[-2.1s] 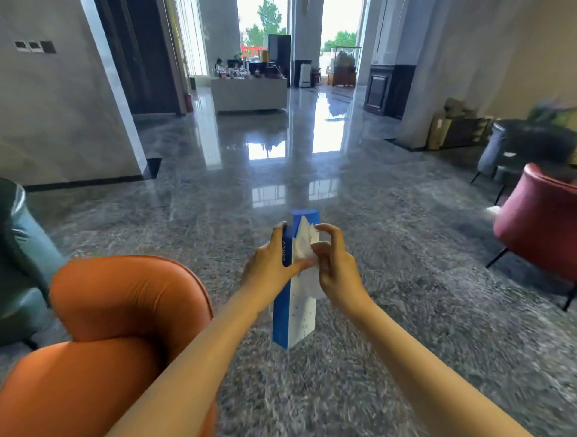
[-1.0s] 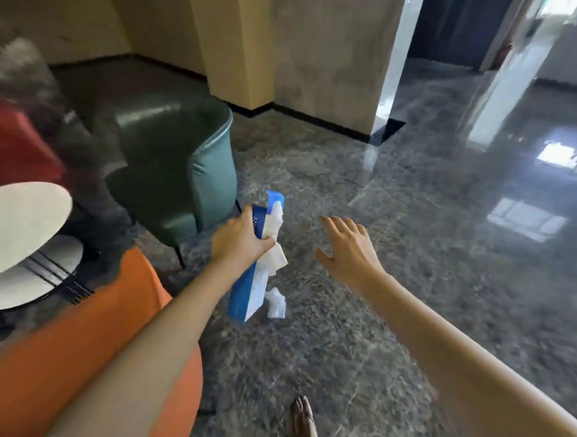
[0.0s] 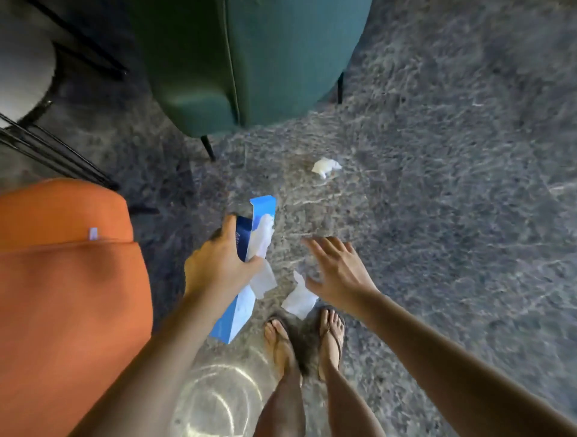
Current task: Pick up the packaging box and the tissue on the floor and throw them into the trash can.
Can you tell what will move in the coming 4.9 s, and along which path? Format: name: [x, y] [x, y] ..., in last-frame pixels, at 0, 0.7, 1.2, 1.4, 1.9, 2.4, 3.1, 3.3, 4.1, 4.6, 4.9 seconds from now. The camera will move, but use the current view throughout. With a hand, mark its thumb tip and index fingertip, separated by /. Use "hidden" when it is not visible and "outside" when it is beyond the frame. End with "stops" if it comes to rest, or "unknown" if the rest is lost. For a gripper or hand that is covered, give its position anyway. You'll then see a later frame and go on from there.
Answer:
blue and white Anker box with tissue: [244, 272] [267, 259] [263, 203] [262, 202] [265, 203] [262, 201] [147, 179] outside hidden hidden hidden
loose white tissue: [300, 298] [302, 283] [309, 174] [310, 174] [311, 175] [301, 182] [201, 130] outside hidden hidden hidden
left hand: [257, 249]/[233, 215] [272, 255]/[264, 239] [268, 201]/[257, 186] [269, 197]/[258, 182] [271, 197]/[261, 184] [268, 193]/[259, 179] [155, 146]/[117, 114] outside unknown
right hand: [303, 271]/[302, 233] [306, 290]/[302, 283] [315, 171]/[314, 153] [310, 173]/[316, 158] [314, 175]/[320, 162] [307, 182]/[304, 173] [212, 132]/[199, 123] outside unknown

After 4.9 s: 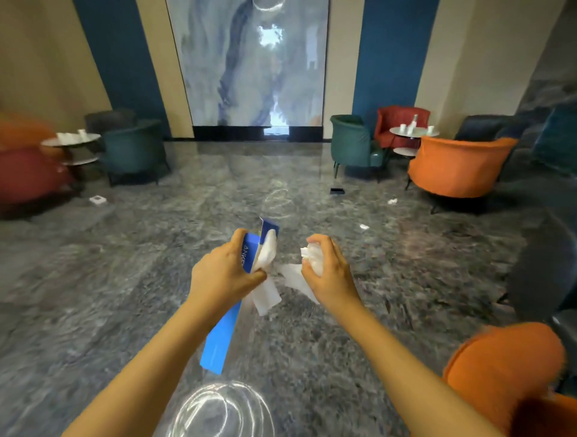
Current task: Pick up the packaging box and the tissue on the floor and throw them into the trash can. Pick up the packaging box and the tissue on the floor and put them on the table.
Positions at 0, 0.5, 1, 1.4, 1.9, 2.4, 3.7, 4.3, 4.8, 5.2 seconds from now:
blue and white Anker box with tissue: [240, 294] [323, 172] [435, 142] [487, 128] [551, 122] outside outside outside outside outside
loose white tissue: [299, 275] [357, 176] [460, 151] [513, 133] outside outside outside outside outside outside
small crumpled white tissue: [313, 255] [368, 158] [469, 137] [523, 121] outside outside outside outside hidden hidden
left hand: [263, 266]/[248, 237] [334, 161]/[329, 144] [447, 140]/[446, 130] [498, 126]/[497, 118] [564, 122]/[567, 115] outside outside outside outside outside
right hand: [304, 259]/[308, 239] [362, 165]/[366, 157] [466, 143]/[472, 138] [520, 126]/[527, 122] outside outside outside outside outside outside

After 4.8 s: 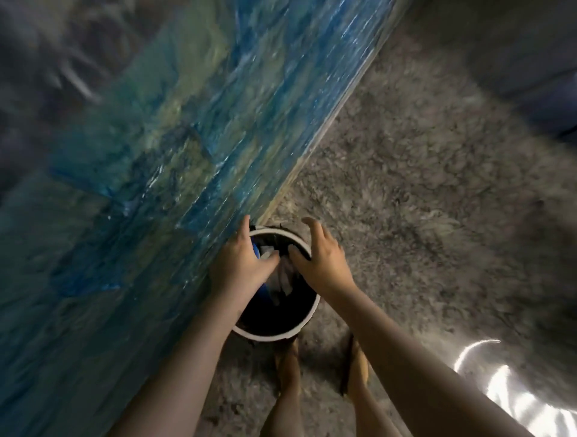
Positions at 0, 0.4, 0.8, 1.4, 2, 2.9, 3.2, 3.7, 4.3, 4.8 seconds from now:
left hand: [278, 247]/[244, 208] outside unknown
right hand: [290, 242]/[303, 216] outside unknown

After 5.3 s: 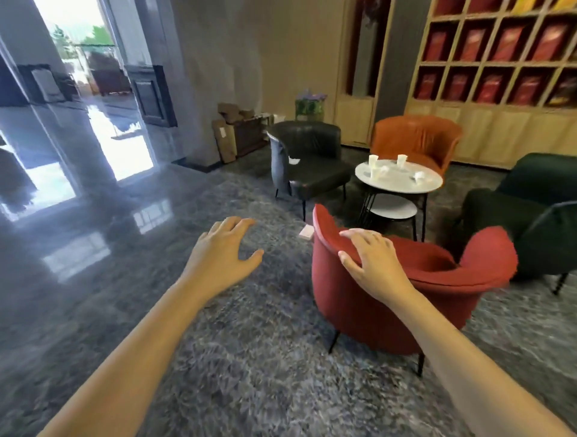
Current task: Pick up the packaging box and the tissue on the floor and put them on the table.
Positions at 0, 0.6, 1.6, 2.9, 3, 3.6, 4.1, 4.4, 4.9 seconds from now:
white packaging box: [307, 232] [307, 232] [307, 232] [308, 231] [308, 230] [316, 187] [306, 135] [294, 131] [292, 143]
left hand: [262, 248]/[253, 216] [262, 160]/[262, 149] [302, 132]/[303, 128] [308, 228]/[306, 224] [308, 227]/[305, 224] [315, 183]/[313, 184] [308, 132]/[304, 132] [294, 128]/[290, 128] [293, 140]/[288, 140]
right hand: [339, 251]/[339, 233] [288, 165]/[290, 159] [313, 136]/[316, 135] [307, 229]/[314, 228] [307, 227]/[315, 227] [316, 185]/[322, 182] [310, 138]/[315, 135] [301, 133]/[304, 128] [296, 148]/[295, 142]

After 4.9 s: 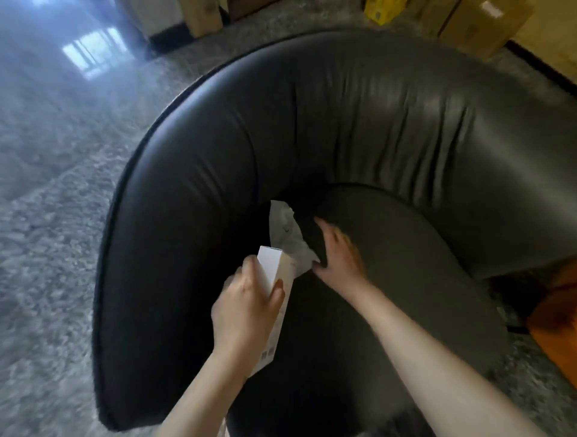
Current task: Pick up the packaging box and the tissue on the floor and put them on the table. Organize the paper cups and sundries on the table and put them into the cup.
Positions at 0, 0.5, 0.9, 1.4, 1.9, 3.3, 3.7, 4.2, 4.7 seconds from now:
white packaging box: [270, 302] [273, 306] [271, 308] [270, 305] [273, 301] outside hidden outside outside
creased white tissue: [290, 234] [284, 242] [282, 245] [287, 259] [288, 264] outside hidden outside outside
left hand: [282, 279]/[260, 263] [280, 283]/[258, 272] [277, 284]/[254, 273] [275, 283]/[251, 272] [278, 275]/[254, 267] outside unknown
right hand: [309, 262]/[316, 216] [293, 271]/[275, 224] [284, 259]/[277, 221] [297, 259]/[289, 248] [288, 271]/[282, 256] outside unknown

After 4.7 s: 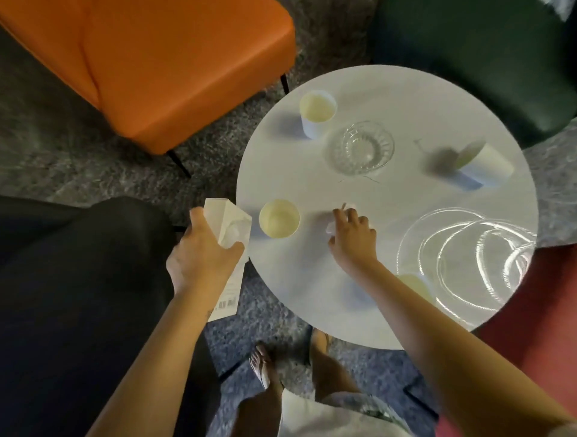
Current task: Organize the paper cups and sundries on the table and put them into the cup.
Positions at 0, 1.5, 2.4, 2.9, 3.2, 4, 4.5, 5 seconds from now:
white packaging box: [225, 259] [147, 248] [208, 168] [239, 59] [256, 58] [382, 121] [398, 204] [389, 167]
creased white tissue: [233, 236] [151, 219] [221, 153] [259, 54] [273, 57] [415, 120] [424, 210] [417, 161]
wadded white tissue: [337, 223] [156, 222] [227, 146] [267, 47] [281, 53] [427, 120] [434, 215] [429, 164]
white paper cup: [279, 219] [279, 219] [285, 196] [315, 88] [313, 118] [433, 213] [401, 291] [416, 232]
white paper cup: [317, 114] [317, 114] [317, 114] [317, 114] [311, 121] [427, 209] [398, 290] [413, 232]
white paper cup: [413, 290] [413, 290] [413, 290] [413, 290] [413, 290] [403, 289] [397, 289] [413, 232]
left hand: [234, 235]/[199, 217] [170, 223]/[124, 185] [226, 162]/[197, 121] [261, 67]/[243, 10] [274, 66]/[268, 17] [412, 127]/[438, 69] [422, 219]/[448, 173] [423, 173]/[433, 121]
right hand: [337, 232]/[338, 210] [188, 246]/[149, 216] [269, 206]/[274, 170] [296, 92]/[316, 51] [298, 114]/[318, 90] [414, 201]/[470, 189] [387, 274]/[434, 274] [402, 227]/[441, 208]

